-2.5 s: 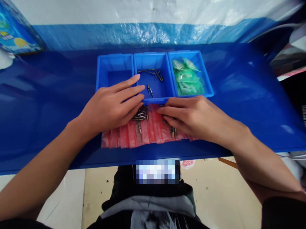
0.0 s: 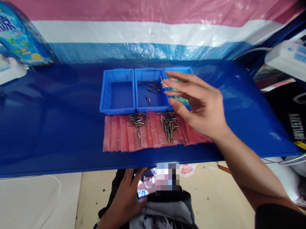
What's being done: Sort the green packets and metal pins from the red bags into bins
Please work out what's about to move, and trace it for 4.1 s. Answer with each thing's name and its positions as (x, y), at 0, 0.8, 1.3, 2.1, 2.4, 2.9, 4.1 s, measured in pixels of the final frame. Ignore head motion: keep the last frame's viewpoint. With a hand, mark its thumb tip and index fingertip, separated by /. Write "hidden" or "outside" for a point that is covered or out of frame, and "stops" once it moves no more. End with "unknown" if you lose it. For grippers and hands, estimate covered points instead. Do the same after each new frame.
black smartphone: (157, 181) (137, 185) (139, 185) (142, 183) (143, 184) (139, 178) (143, 184)
left hand: (138, 191)/(145, 168) (121, 195)/(131, 173) unknown
right hand: (173, 100)/(163, 88) (164, 121)/(158, 122) (164, 120)/(160, 120) (162, 120)/(159, 121) (161, 121)/(159, 122) (168, 103)/(157, 96) (166, 121)/(159, 123)

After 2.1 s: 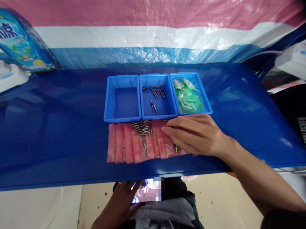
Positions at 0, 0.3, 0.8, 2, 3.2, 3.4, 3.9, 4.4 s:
black smartphone: (146, 190) (147, 192) (148, 196) (148, 195) (148, 185) (147, 186) (147, 188) (150, 210)
small metal pin: hidden hidden hidden hidden hidden hidden (169, 123) (184, 112)
left hand: (132, 200)/(142, 179) (139, 200)/(146, 179) (117, 188)/(133, 173) (132, 200)/(137, 177) (136, 189)/(141, 180) (136, 190)/(141, 181) (136, 197)/(141, 187) (136, 218)/(144, 210)
right hand: (170, 131)/(168, 132) (170, 132)/(167, 133) (178, 114)/(167, 108) (173, 131)/(166, 131) (173, 127)/(170, 125) (173, 126)/(169, 124) (176, 124)/(170, 124) (185, 113)/(177, 106)

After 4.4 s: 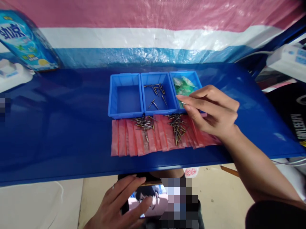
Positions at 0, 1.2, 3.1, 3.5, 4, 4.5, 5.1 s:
black smartphone: (153, 200) (164, 179) (164, 177) (161, 180) (161, 192) (158, 184) (157, 180)
left hand: (139, 208)/(148, 200) (155, 190)/(156, 174) (146, 205)/(156, 200) (142, 187)/(145, 171) (140, 202)/(146, 177) (140, 192)/(142, 169) (141, 187)/(138, 166)
right hand: (184, 106)/(178, 97) (182, 103)/(174, 103) (174, 120)/(172, 122) (180, 107)/(176, 99) (193, 102)/(187, 104) (173, 128)/(166, 126) (177, 120)/(173, 122)

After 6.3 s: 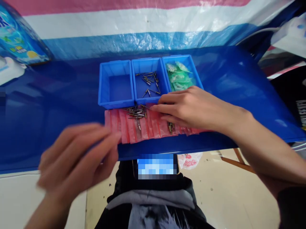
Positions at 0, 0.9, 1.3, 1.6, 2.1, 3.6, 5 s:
left hand: (111, 146)/(116, 139) (141, 104)/(139, 96) (144, 102)/(138, 97) (137, 103)/(141, 98) stops
right hand: (162, 111)/(153, 113) (169, 120)/(162, 118) (163, 113)/(157, 115) (162, 112)/(159, 105) (168, 114)/(162, 110) (169, 125)/(167, 129) (166, 113)/(159, 116)

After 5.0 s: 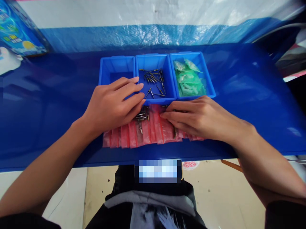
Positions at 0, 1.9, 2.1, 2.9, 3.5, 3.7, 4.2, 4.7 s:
small metal pin: hidden hidden hidden hidden (174, 101) (175, 89) hidden hidden
right hand: (172, 117)/(163, 120) (172, 114)/(165, 116) (176, 106)/(170, 104) (176, 115)/(164, 115) (176, 107)/(170, 104) (181, 100)/(181, 89) (175, 117)/(169, 115) (171, 117)/(168, 120)

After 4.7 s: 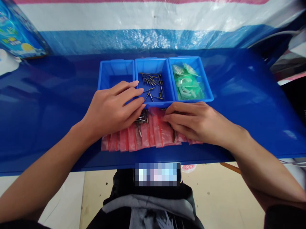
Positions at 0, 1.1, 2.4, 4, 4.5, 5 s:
right hand: (171, 120)/(168, 124) (171, 121)/(166, 127) (172, 120)/(165, 120) (177, 112)/(179, 97) (179, 115)/(175, 113) (173, 120)/(171, 122)

